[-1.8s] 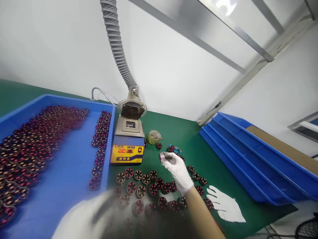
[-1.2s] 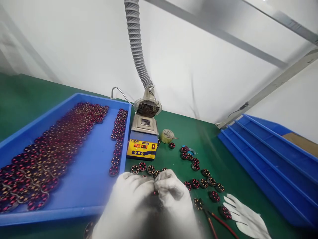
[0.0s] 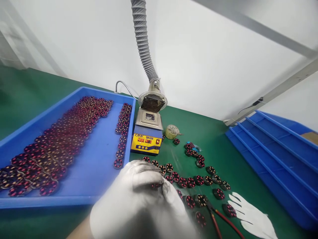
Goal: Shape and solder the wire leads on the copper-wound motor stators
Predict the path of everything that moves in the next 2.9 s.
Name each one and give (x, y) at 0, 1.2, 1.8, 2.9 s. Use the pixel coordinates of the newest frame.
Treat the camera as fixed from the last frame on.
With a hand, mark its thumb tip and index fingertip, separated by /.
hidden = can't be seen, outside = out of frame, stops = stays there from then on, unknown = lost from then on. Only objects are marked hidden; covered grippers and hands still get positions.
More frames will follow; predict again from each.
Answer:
copper-wound motor stator: (157, 185) (160, 183) (159, 186) (165, 187)
left hand: (161, 194)/(167, 186) (162, 193)/(160, 177) (147, 178)/(149, 164) (156, 173)/(152, 166)
right hand: (161, 184)/(153, 173) (169, 174)/(147, 173) (170, 183)/(153, 175) (155, 191)/(171, 180)

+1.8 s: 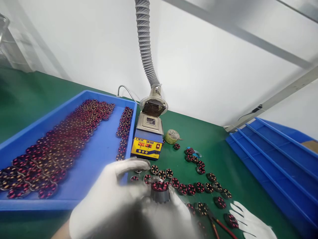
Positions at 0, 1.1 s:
left hand: (147, 183)/(150, 169) (157, 178)/(153, 171)
right hand: (171, 188)/(154, 180) (155, 197)/(171, 185)

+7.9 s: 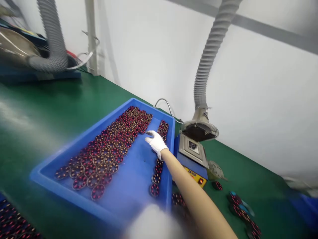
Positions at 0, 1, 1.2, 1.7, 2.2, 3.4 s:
copper-wound motor stator: hidden (245, 221) (257, 228) outside outside outside
left hand: outside/(178, 230) (172, 238)/(171, 230) (171, 236)/(174, 231) outside outside outside
right hand: (144, 137)/(143, 132) (234, 213)/(237, 214) (237, 217)/(243, 222) outside outside outside

